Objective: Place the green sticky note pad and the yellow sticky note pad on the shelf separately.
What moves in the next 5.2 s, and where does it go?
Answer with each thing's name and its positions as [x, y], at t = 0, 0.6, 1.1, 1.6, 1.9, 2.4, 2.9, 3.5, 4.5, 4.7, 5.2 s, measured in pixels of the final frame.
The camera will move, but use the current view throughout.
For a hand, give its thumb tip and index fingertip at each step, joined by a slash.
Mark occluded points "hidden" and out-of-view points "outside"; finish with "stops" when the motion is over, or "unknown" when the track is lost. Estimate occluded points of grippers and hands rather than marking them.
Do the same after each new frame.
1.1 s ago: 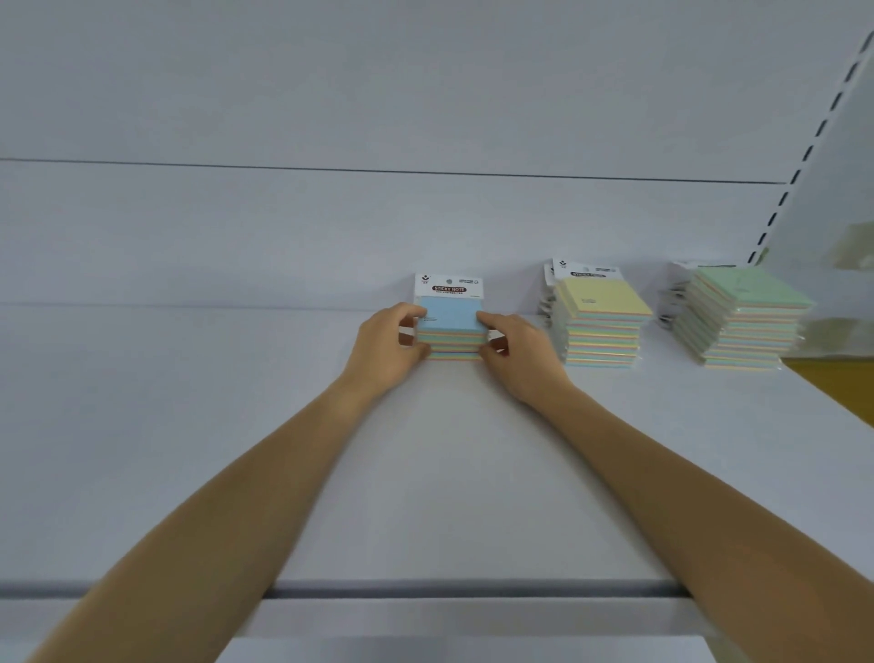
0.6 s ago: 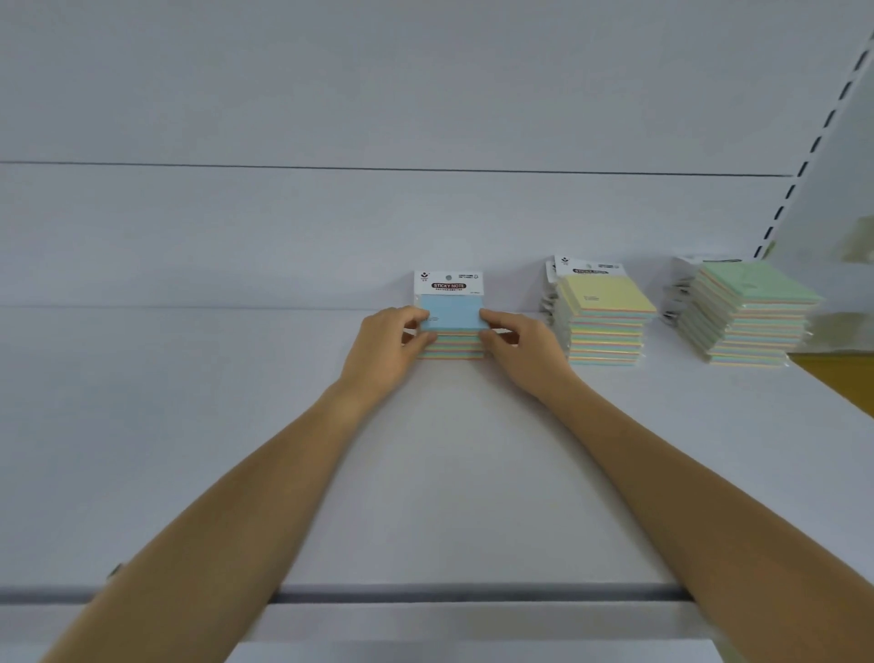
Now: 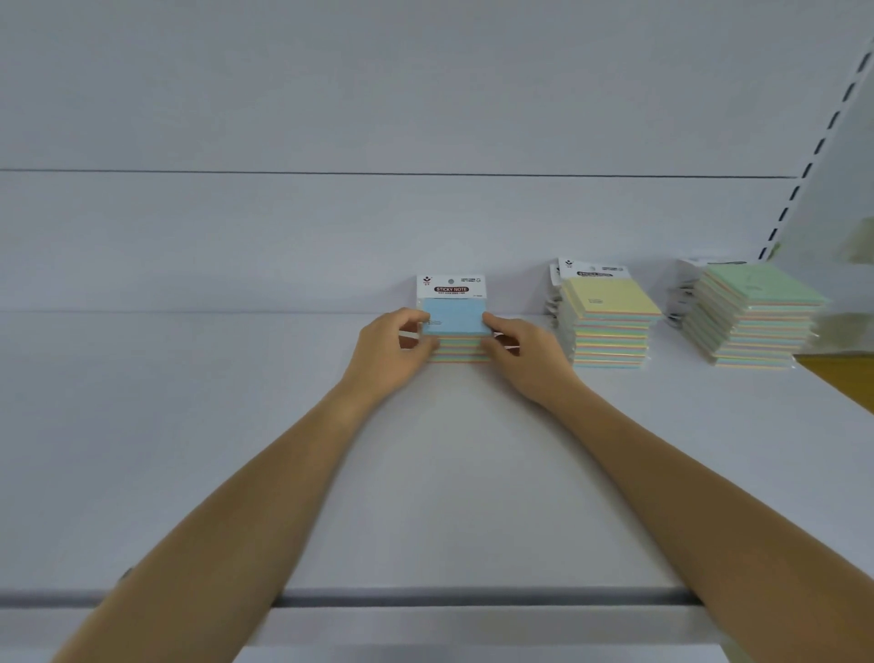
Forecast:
left hand: [431, 340]/[428, 316] [426, 344]/[425, 315] [439, 306]/[433, 275] [588, 308]/[579, 286] [590, 318]/[579, 295] [588, 323]/[581, 294] [599, 342]/[573, 295] [590, 344]/[570, 311] [581, 361]/[570, 327] [581, 357]/[578, 338] [582, 345]/[574, 329]
right hand: [485, 338]/[481, 315] [485, 349]/[483, 312] [502, 308]/[495, 270] [647, 316]/[637, 297] [638, 324]/[635, 296] [654, 328]/[644, 298] [635, 343]/[653, 292] [636, 353]/[631, 322] [635, 362]/[634, 337] [637, 352]/[633, 334] [643, 335]/[637, 315]

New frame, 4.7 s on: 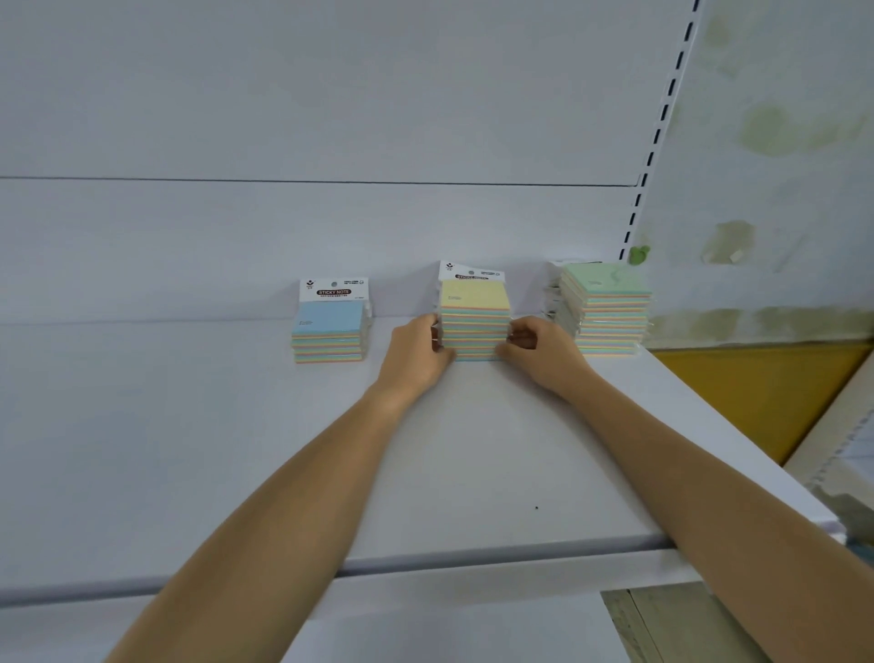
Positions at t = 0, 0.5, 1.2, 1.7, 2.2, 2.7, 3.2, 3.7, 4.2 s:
left hand: [449, 352]/[450, 334] [448, 340]/[445, 326] [446, 283]/[437, 257] [579, 347]/[559, 329] [587, 349]/[568, 331] [587, 328]/[572, 318] [584, 319]/[582, 302] [582, 292]/[574, 275] [583, 299]/[577, 274]
right hand: [499, 345]/[501, 329] [502, 329]/[501, 311] [553, 260]/[556, 235] [621, 352]/[617, 324] [625, 345]/[622, 319] [636, 329]/[626, 318] [645, 323]/[636, 301] [650, 292]/[649, 272] [649, 307]/[646, 276]

